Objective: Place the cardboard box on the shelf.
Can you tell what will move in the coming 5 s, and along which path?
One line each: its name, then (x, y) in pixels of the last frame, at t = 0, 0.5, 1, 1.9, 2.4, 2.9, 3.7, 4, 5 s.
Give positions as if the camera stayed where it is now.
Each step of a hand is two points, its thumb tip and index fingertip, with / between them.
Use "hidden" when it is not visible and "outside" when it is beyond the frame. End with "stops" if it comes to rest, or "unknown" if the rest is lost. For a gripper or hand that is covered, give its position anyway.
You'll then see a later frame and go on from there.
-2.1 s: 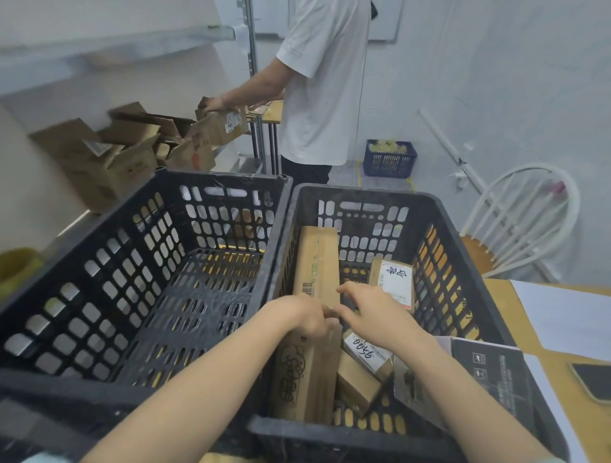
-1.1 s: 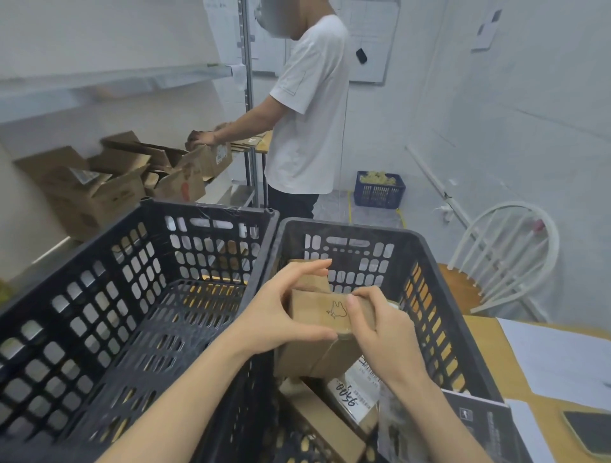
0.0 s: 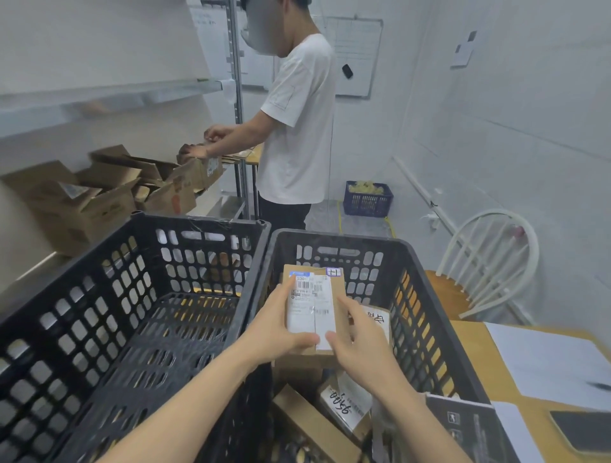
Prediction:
cardboard box with white and blue label, marked 1-1: (313, 317) (314, 318) (320, 316) (312, 304) (267, 293) outside hidden hidden hidden
left hand: (319, 338)/(295, 274) (318, 351)/(303, 275) (321, 357)/(303, 275) (313, 347)/(290, 258) (270, 343)/(223, 233) outside unknown
right hand: (326, 331)/(335, 291) (323, 338)/(336, 286) (325, 337)/(345, 278) (320, 330)/(334, 265) (284, 324)/(307, 240) outside unknown

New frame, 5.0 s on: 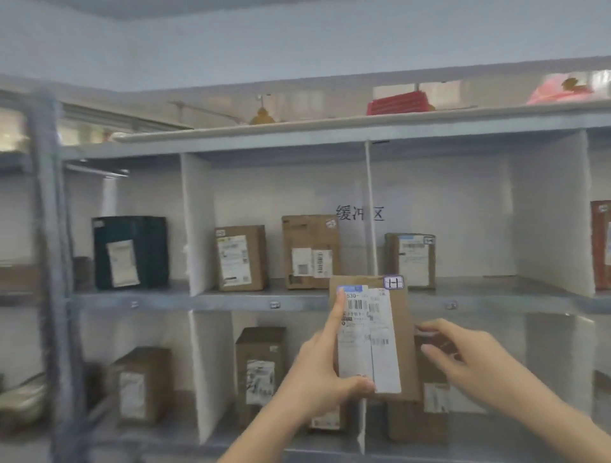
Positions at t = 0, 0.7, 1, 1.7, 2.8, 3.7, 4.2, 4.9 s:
cardboard box with white and blue label, marked 1-1: (372, 338) (65, 335) (75, 290) (131, 253) (162, 258) (133, 259) hidden hidden
left hand: (376, 382)/(343, 286) (78, 375)/(49, 288) (88, 323)/(60, 256) (141, 278)/(119, 231) (169, 277)/(157, 239) (141, 243)/(148, 241) (259, 267)/(300, 261) outside
right hand: (422, 351)/(413, 333) (152, 334)/(150, 318) (122, 305)/(127, 286) (153, 261)/(160, 245) (177, 271)/(182, 251) (158, 250)/(166, 236) (318, 296)/(338, 279) unknown

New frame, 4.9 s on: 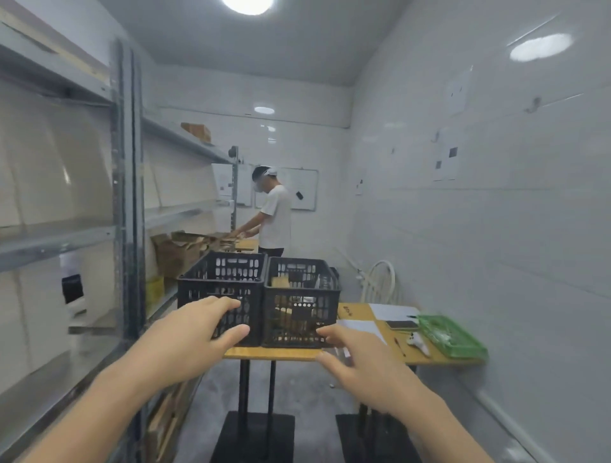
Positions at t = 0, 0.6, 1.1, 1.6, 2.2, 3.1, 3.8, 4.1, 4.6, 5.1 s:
long cardboard box with red print, marked 2-3: (280, 284) (280, 284) (280, 284) (280, 284) (280, 284) (285, 280) (293, 263) (293, 252) stops
left hand: (251, 320)/(245, 292) (285, 251)/(278, 240) (284, 243)/(277, 237) (288, 250)/(282, 247) (291, 268)/(283, 262) (288, 293)/(279, 282) (300, 271)/(288, 264) (300, 266)/(292, 251) (293, 261)/(284, 254) (293, 263)/(275, 250)
right hand: (314, 350)/(310, 322) (324, 256)/(326, 244) (311, 245)/(311, 237) (303, 250)/(305, 244) (301, 264)/(302, 259) (292, 289)/(290, 283) (296, 267)/(300, 264) (293, 258)/(301, 260) (298, 257)/(304, 257) (294, 262)/(299, 255)

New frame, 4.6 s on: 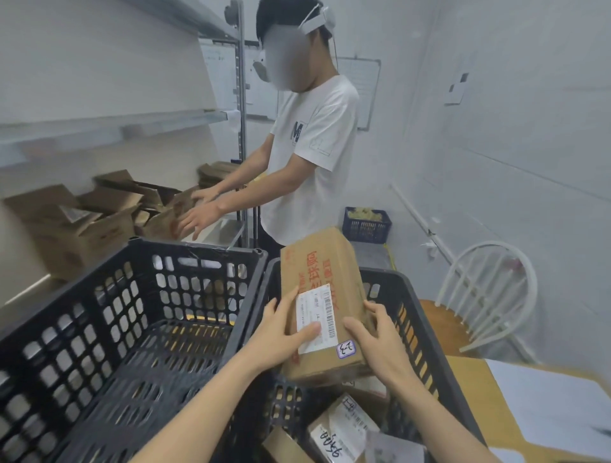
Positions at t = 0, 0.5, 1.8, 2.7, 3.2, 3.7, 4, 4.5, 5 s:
long cardboard box with red print, marked 2-3: (323, 305) (310, 308) (344, 256) (346, 298) (334, 306) (330, 310) (323, 293) (314, 274) (379, 313)
left hand: (323, 327)/(300, 285) (324, 334)/(272, 271) (347, 270)/(315, 225) (336, 364)/(331, 267) (326, 381)/(316, 277) (316, 379)/(309, 276) (311, 367)/(302, 259) (303, 357)/(288, 230) (348, 427)/(324, 244)
right hand: (341, 317)/(358, 302) (328, 334)/(345, 294) (357, 305)/(402, 263) (360, 305)/(372, 272) (334, 321)/(355, 277) (329, 328)/(351, 275) (334, 316)/(369, 256) (346, 288)/(353, 246) (408, 349)/(411, 259)

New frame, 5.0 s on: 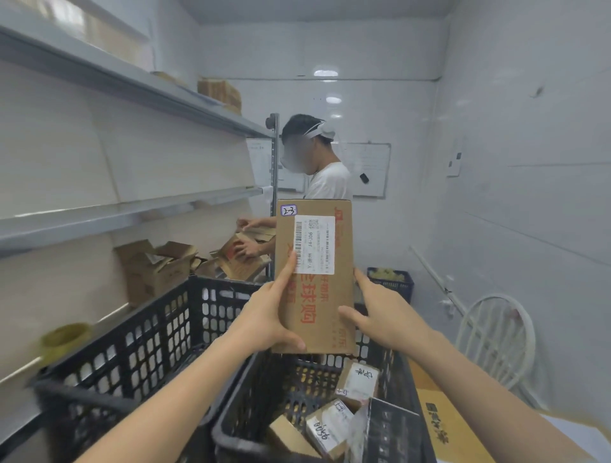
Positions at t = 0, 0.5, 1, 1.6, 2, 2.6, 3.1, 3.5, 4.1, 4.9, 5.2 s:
long cardboard box with red print, marked 2-3: (314, 276) (296, 274) (140, 328) hidden hidden hidden hidden hidden hidden hidden hidden
left hand: (308, 346)/(294, 249) (289, 354)/(271, 240) (141, 439)/(101, 282) unknown
right hand: (337, 304)/(343, 263) (320, 311)/(329, 252) (187, 365)/(211, 277) unknown

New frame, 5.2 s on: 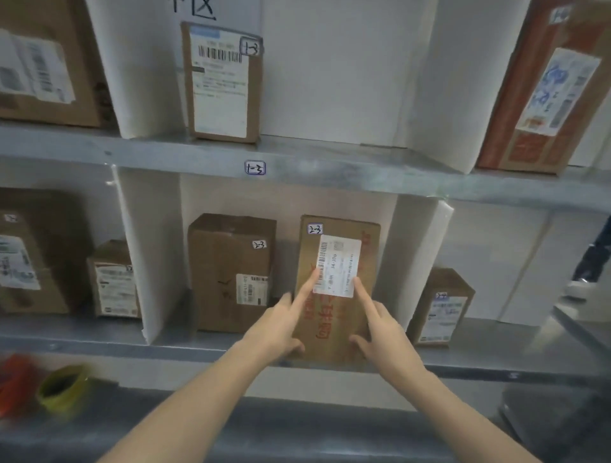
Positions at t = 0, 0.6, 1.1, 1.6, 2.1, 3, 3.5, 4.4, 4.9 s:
left hand: (305, 342)/(318, 268) (308, 323)/(313, 271) (308, 305)/(294, 265) (369, 302)/(347, 291) outside unknown
right hand: (349, 330)/(359, 272) (347, 314)/(349, 273) (357, 307)/(355, 273) (410, 317)/(409, 261) outside unknown

